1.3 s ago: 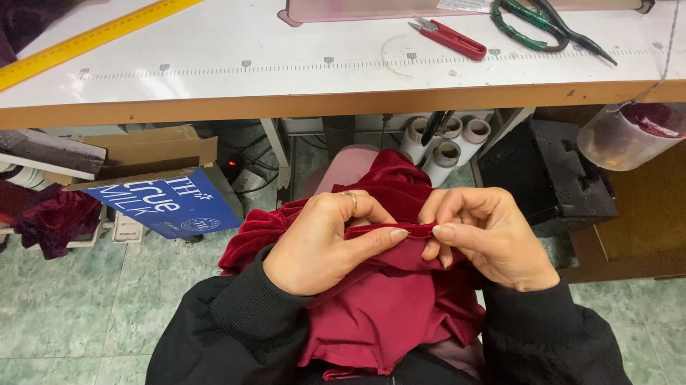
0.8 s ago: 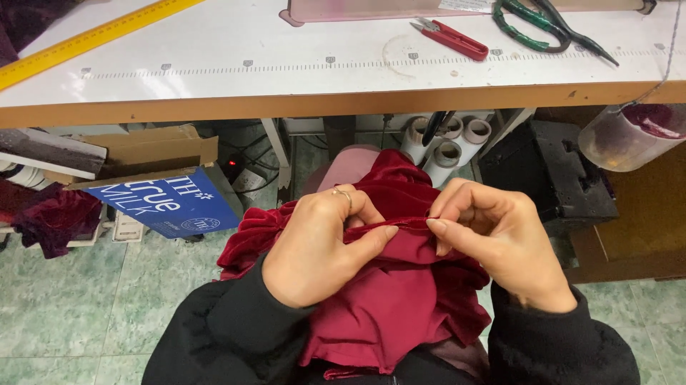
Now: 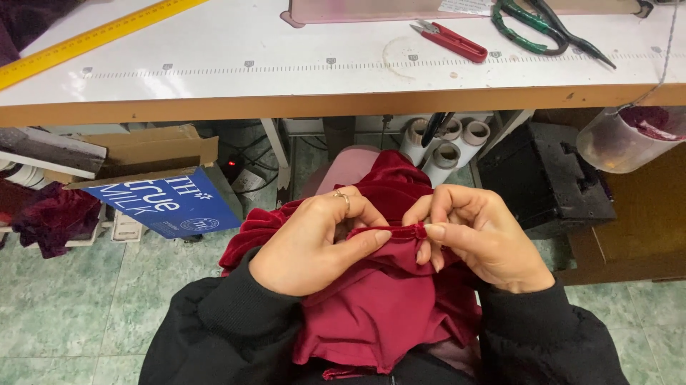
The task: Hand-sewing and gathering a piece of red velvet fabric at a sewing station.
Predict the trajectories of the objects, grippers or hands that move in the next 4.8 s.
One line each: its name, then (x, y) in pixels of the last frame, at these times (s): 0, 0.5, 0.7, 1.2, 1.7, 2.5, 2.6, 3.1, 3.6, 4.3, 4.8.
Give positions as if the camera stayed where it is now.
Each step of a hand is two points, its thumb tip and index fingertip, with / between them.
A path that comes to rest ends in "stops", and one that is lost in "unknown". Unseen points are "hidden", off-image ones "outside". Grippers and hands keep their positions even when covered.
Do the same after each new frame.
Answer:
red velvet fabric: (377, 267) (374, 267) (375, 268) (375, 268) (374, 266) (377, 269) (375, 267) (364, 266) stops
left hand: (388, 234)/(384, 238) (389, 236)/(391, 238) (391, 239)/(394, 241) (391, 233)/(381, 234) (378, 229)/(377, 228) (392, 240)/(380, 231) (381, 242)/(373, 220) (338, 228)/(342, 206) (341, 216)/(348, 210) (350, 227)/(353, 212) (346, 217)/(351, 214)
right hand: (423, 227)/(437, 234) (431, 245)/(425, 243) (428, 243)/(425, 247) (422, 230)/(430, 233) (428, 230)/(436, 232) (407, 232)/(423, 237) (412, 227)/(427, 232) (420, 219)/(429, 224) (419, 219)/(429, 224) (418, 221)/(428, 223) (423, 225)/(433, 229)

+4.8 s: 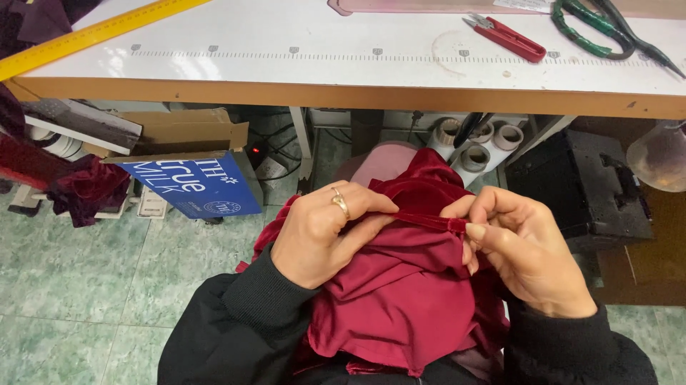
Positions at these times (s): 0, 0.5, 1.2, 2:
left hand: (388, 213)/(394, 210) (377, 227)/(396, 228) (394, 227)/(399, 211) (383, 219)/(389, 219)
right hand: (465, 227)/(475, 233) (471, 236)/(483, 243) (476, 243)/(487, 255) (495, 235)/(502, 241)

